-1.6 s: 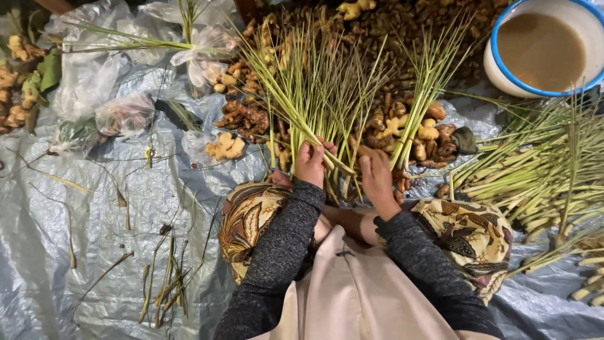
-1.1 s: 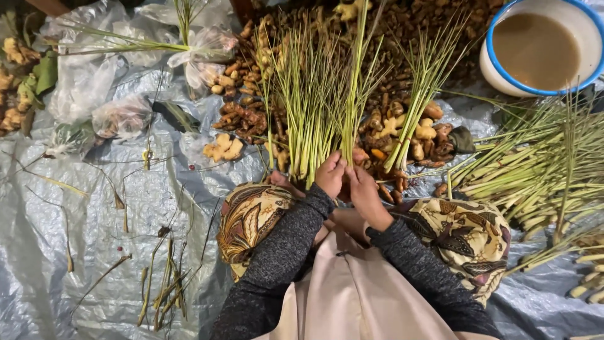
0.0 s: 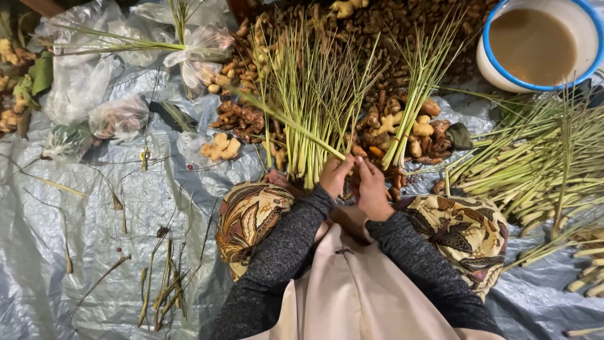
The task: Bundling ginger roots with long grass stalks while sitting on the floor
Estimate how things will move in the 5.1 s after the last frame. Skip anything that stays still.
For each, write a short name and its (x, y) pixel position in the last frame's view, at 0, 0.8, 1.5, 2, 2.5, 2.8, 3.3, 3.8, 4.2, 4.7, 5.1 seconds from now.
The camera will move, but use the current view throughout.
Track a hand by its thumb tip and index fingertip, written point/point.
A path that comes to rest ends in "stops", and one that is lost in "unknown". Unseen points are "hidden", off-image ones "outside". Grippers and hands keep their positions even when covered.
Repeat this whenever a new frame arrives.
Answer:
small lemongrass bunch: (288, 123) (279, 144) (306, 142) (328, 140) (309, 138) (278, 148) (294, 139) (291, 147) (303, 141) (318, 111) (319, 102)
left hand: (351, 157)/(352, 161) (323, 151)/(325, 150) (345, 161)/(346, 161) (365, 173)/(363, 171) (344, 152)/(345, 153) (327, 152)/(326, 150) (341, 154)/(340, 154) (328, 151)/(331, 153) (348, 159)/(347, 161) (367, 177)/(362, 165) (359, 168)/(350, 155)
right hand: (358, 153)/(352, 159) (417, 168)/(425, 164) (438, 154)/(447, 151) (368, 178)/(370, 167) (407, 166)/(398, 156) (345, 207)/(342, 210) (410, 163)/(395, 157) (376, 173)/(374, 179) (409, 170)/(389, 145) (356, 185)/(354, 177) (348, 184)/(349, 187)

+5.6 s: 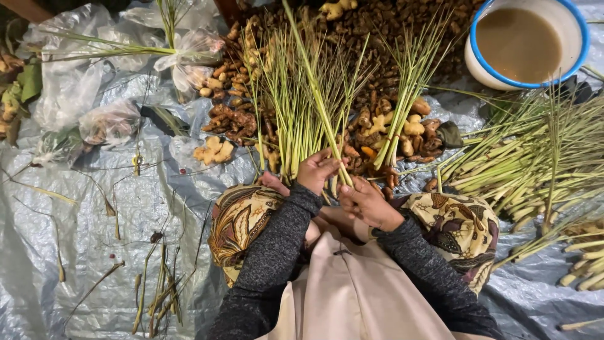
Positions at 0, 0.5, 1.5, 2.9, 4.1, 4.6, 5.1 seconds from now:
small lemongrass bunch: (319, 102) (319, 101) (348, 101) (347, 99) (404, 105) stops
tied lemongrass bundle: (401, 108) (401, 108) (404, 102) (352, 99) (406, 105) stops
left hand: (342, 160)/(335, 147) (349, 157)/(344, 164) (344, 162)/(342, 163) (350, 157)/(355, 160) (297, 142)/(307, 138) (297, 145)/(306, 140) (297, 147)/(308, 143)
right hand: (341, 186)/(341, 187) (338, 185)/(339, 188) (380, 156)/(387, 155) (350, 178)/(350, 187) (354, 179)/(355, 181) (317, 167)/(328, 168) (315, 161)/(327, 164)

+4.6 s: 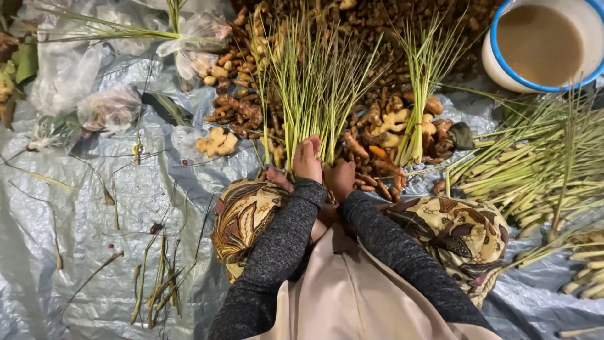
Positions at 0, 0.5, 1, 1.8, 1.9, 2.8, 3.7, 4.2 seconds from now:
small lemongrass bunch: (333, 123) (331, 122) (360, 89) (322, 95) (337, 94) (308, 105) (298, 114) (297, 116)
left hand: (307, 142)/(316, 137) (306, 144)/(318, 140) (358, 148)/(361, 149) (332, 138)/(351, 143) (336, 144)/(350, 144) (323, 140)/(336, 139) (314, 135)/(326, 131) (326, 139)/(326, 133)
right hand: (323, 164)/(334, 165) (323, 158)/(335, 161) (349, 165)/(353, 143) (349, 173)/(340, 172) (341, 190)/(347, 164) (346, 175)/(345, 174) (357, 171)/(348, 180) (362, 167)/(350, 174)

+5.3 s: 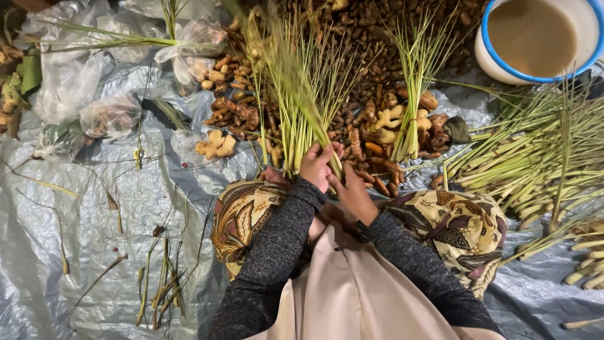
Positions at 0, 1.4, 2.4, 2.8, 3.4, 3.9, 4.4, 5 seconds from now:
small lemongrass bunch: (310, 109) (322, 116) (258, 122) (295, 115) (291, 137) (286, 137) (283, 138) (324, 137)
left hand: (329, 145)/(331, 140) (344, 157)/(345, 146) (297, 141)/(298, 139) (344, 160)/(344, 155) (347, 153)/(348, 149) (337, 147)/(337, 146) (331, 148)/(332, 147) (367, 169)/(364, 167)
right hand: (325, 175)/(333, 167) (356, 162)/(347, 181) (376, 153)/(374, 157) (387, 152)/(355, 148) (376, 165)/(379, 166) (445, 172)/(449, 172) (436, 175)/(444, 171) (405, 155)/(415, 139)

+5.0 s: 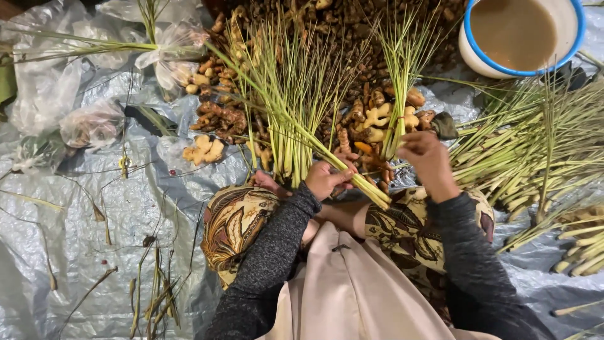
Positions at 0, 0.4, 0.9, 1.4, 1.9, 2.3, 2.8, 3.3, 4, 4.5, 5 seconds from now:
small lemongrass bunch: (399, 99) (399, 99) (399, 99) (399, 99) (399, 99) (399, 99) (399, 99) (399, 99) (399, 99) (398, 92) (375, 89)
small lemongrass bunch: (311, 140) (315, 142) (287, 143) (270, 156) (271, 147) (270, 152) (282, 124) (312, 106) (316, 112) (302, 111) (312, 110)
tied lemongrass bundle: (402, 99) (402, 99) (402, 99) (402, 99) (402, 99) (402, 99) (402, 99) (402, 99) (402, 99) (401, 92) (379, 89)
left hand: (355, 170)/(353, 168) (353, 176)/(352, 170) (330, 151)/(329, 151) (305, 146)/(306, 147) (329, 153)/(328, 151) (309, 146)/(311, 148) (337, 164)/(337, 161) (353, 171)/(329, 172) (342, 157)/(340, 161) (314, 145)/(324, 145) (331, 151)/(334, 149)
right hand: (392, 155)/(402, 138) (357, 166)/(360, 160) (396, 153)/(394, 150) (349, 176)/(346, 185) (381, 166)/(377, 140) (375, 161)/(375, 170) (377, 157)/(372, 131) (341, 178)/(338, 174) (329, 182)/(335, 173) (379, 142)/(401, 146) (363, 168)/(369, 155)

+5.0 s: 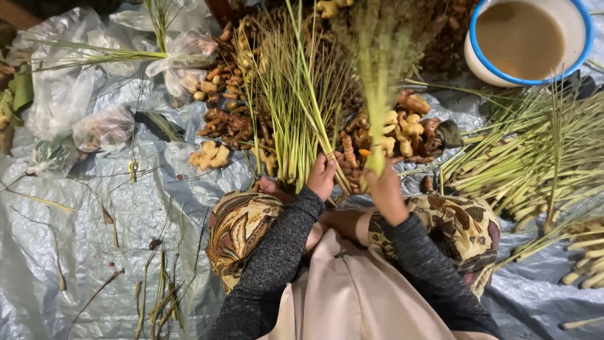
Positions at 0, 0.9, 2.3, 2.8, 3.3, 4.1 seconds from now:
small lemongrass bunch: (377, 99) (311, 90) hidden hidden hidden hidden
small lemongrass bunch: (316, 118) (311, 101) hidden hidden hidden hidden
tied lemongrass bundle: (381, 99) (317, 90) hidden hidden hidden hidden
pale knobby ginger pieces: (401, 126) (401, 126) (401, 126) (401, 126) (419, 123) (431, 125)
left hand: (334, 159)/(338, 156) (349, 159)/(348, 152) (339, 141)/(334, 132) (322, 143)/(317, 137) (312, 153)/(309, 146) (303, 157)/(278, 147)
right hand: (365, 176)/(371, 163) (330, 196)/(347, 160) unknown

